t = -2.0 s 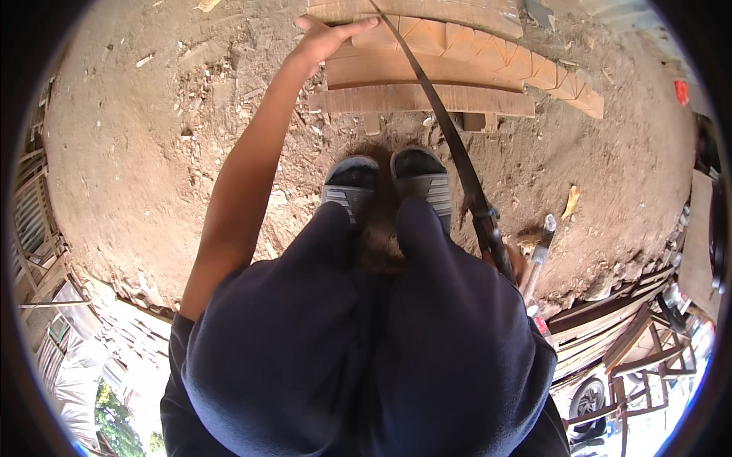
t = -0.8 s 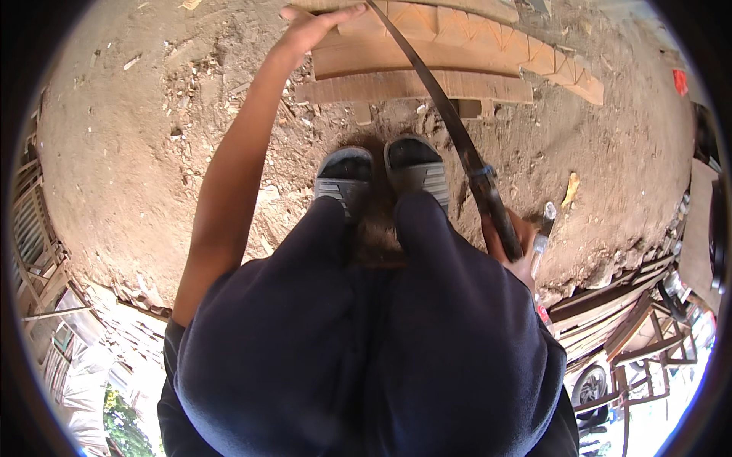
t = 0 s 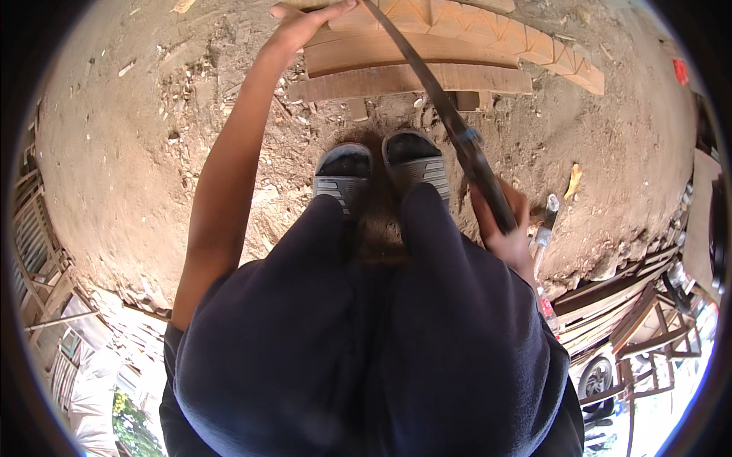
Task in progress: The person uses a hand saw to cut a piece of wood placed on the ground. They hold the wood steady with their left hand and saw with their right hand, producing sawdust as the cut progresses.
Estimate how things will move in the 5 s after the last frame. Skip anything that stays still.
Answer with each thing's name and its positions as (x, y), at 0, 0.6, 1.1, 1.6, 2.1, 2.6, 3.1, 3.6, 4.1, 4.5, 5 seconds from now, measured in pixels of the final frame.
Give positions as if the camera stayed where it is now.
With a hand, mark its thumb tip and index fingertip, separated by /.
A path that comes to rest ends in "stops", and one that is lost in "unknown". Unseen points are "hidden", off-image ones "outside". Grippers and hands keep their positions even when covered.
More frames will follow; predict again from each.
hand saw with blue tie on handle: (457, 126) (469, 138) (452, 110) (422, 52) (429, 58) (429, 67) (396, 37) (382, 9) (391, 17) (397, 23) (426, 49)
left hand: (350, 1)/(335, 1) outside (354, 3)/outside (348, 3)/outside (355, 3)/(347, 1) outside outside outside/(280, 6) outside/(276, 10) outside outside/(284, 5)
right hand: (470, 189)/(471, 195) (479, 197)/(480, 203) (471, 175)/(471, 182) (455, 127)/(453, 129) (457, 123)/(453, 123) (450, 128)/(453, 135) (418, 100)/(428, 111) (419, 64)/(426, 80) (424, 74)/(428, 87) (432, 82)/(437, 100) (457, 116)/(458, 123)

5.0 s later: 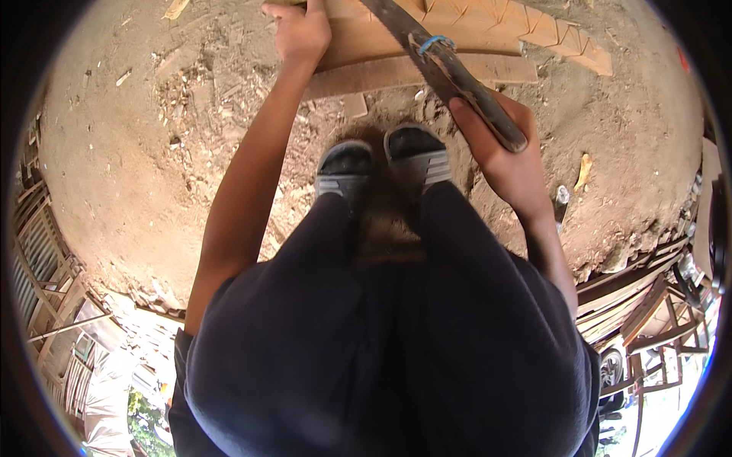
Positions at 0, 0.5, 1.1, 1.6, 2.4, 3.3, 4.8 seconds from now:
hand saw with blue tie on handle: (420, 39) (438, 66) (445, 84) (411, 41) (395, 13) (407, 33) (425, 56)
left hand: outside/(272, 3) outside/(265, 0) outside/(267, 6) (337, 30)/(321, 1) (334, 23)/(323, 14) (342, 42)/(320, 4) (331, 31)/outside
right hand: (457, 110)/(458, 116) (470, 140)/(471, 145) (470, 165)/(468, 168) (434, 114)/(439, 128) (422, 69)/(420, 20) (449, 101)/(446, 62) (455, 106)/(449, 68)

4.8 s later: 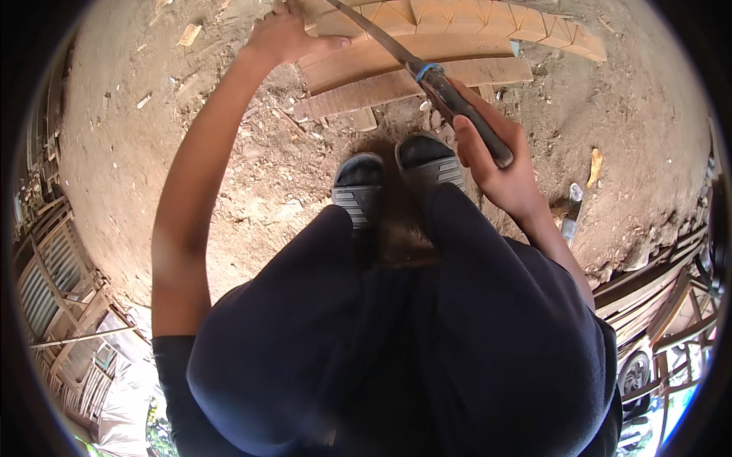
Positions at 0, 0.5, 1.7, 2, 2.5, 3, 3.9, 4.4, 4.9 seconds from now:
hand saw with blue tie on handle: (415, 65) (416, 62) (410, 59) (390, 37) (404, 51) (412, 62) (401, 45) (383, 26) (372, 21)
left hand: (339, 50)/(294, 2) (327, 48)/outside (328, 57)/(278, 2) (326, 56)/outside (327, 58)/outside (331, 55)/outside (330, 54)/outside (325, 54)/outside (321, 52)/outside
right hand: (445, 107)/(440, 73) (452, 113)/(447, 74) (439, 107)/(434, 71) (432, 83)/(426, 52) (438, 94)/(434, 64) (447, 102)/(441, 71) (437, 84)/(432, 60) (431, 81)/(425, 55) (415, 73)/(407, 45)

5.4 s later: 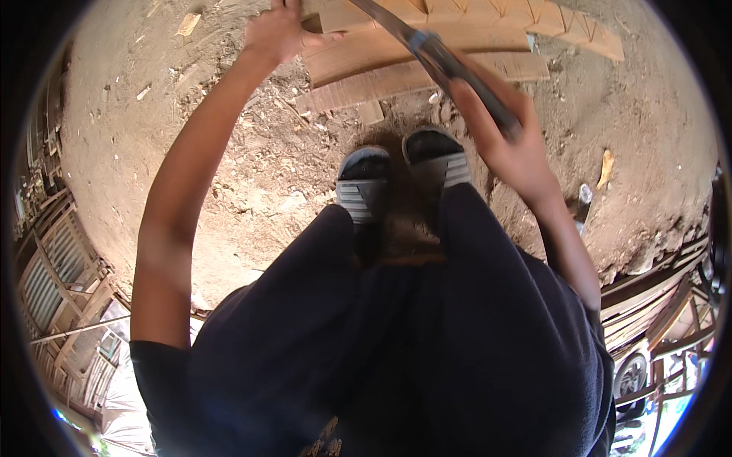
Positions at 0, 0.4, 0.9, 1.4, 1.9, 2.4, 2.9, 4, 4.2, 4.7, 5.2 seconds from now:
hand saw with blue tie on handle: (412, 35) (403, 33) (445, 63) (444, 67) (410, 46) (392, 14) (379, 15) (418, 57) (375, 14) (395, 38) (393, 15)
right hand: (461, 88)/(451, 56) (456, 89)/(446, 55) (483, 113)/(471, 77) (479, 107)/(465, 77) (455, 100)/(446, 63) (439, 71)/(430, 44) (434, 58)/(427, 31) (456, 108)/(447, 69) (422, 64)/(419, 36) (438, 102)/(434, 61) (442, 66)/(435, 39)

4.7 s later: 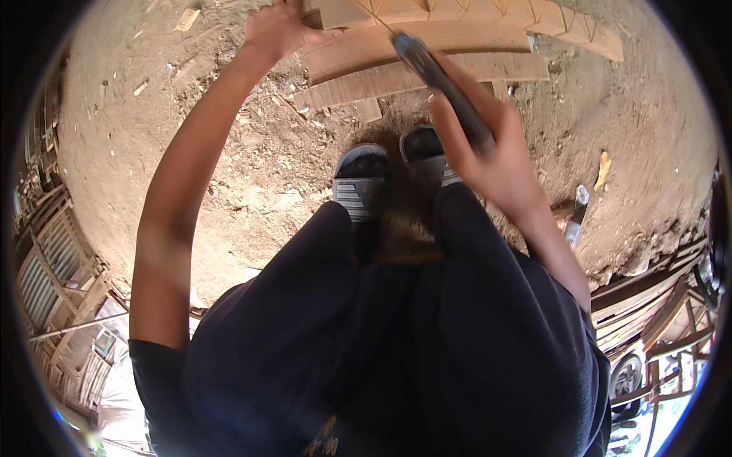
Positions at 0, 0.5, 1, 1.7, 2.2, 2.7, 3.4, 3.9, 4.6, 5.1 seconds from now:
hand saw with blue tie on handle: (396, 35) (394, 13) (500, 57) (496, 60) (493, 46) hidden (675, 286) (440, 122) (440, 129) (408, 124)
wooden strip with zigzag saw cuts: (479, 9) (479, 9) (453, 10) (500, 5) (511, 5) (511, 5) (499, 20) (500, 15) (512, 18) (501, 16)
left hand: (332, 41)/outside (333, 35)/outside (385, 56)/(338, 29) (444, 40)/(405, 14) (404, 36)/(393, 21) (422, 32)/(408, 18) (407, 30)/(397, 21) (404, 29)/(395, 26) (416, 34)/(396, 34) (407, 36)/(385, 40)
right hand: (438, 100)/(434, 60) (442, 64)/(436, 38) (532, 129)/(528, 93) (518, 134)/(521, 99) (521, 125)/(534, 86) unknown

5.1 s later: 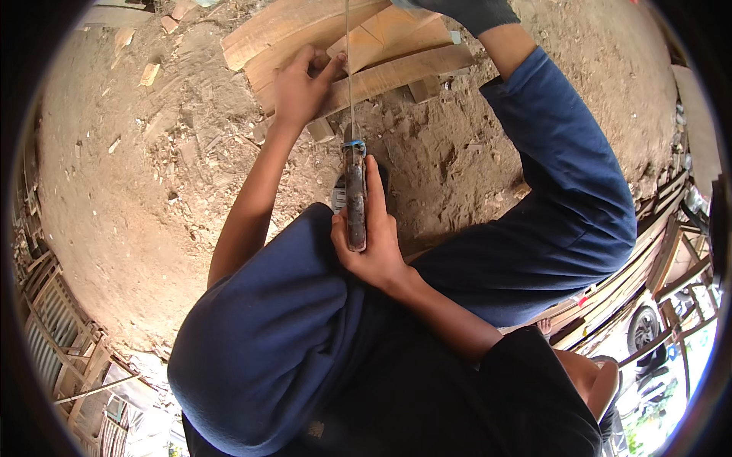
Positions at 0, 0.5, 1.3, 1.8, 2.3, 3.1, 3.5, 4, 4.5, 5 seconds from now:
hand saw with blue tie on handle: (352, 134) (376, 154) (381, 179) (364, 157) (364, 172) (374, 152) (359, 153) (362, 160) (367, 161) (367, 157)
wooden strip with zigzag saw cuts: (400, 19) (405, 15) (382, 8) (347, 15) (345, 20) (352, 22) stops
left hand: (342, 59)/(325, 66) (356, 55)/(338, 27) (369, 39)/(326, 27) (329, 59)/(296, 51) (320, 94)/(310, 84) (314, 88)/(307, 69) (305, 88)/(303, 78) (314, 94)/(306, 86) (315, 99)/(298, 84) (313, 99)/(304, 96)
right hand: (336, 221)/(376, 156) (376, 243)/(413, 185) (381, 273)/(417, 219) (376, 247)/(399, 188) (387, 249)/(401, 194) (396, 230)/(410, 173) (382, 228)/(393, 172) (389, 232)/(396, 176) (393, 232)/(400, 173) (397, 229)/(401, 170)

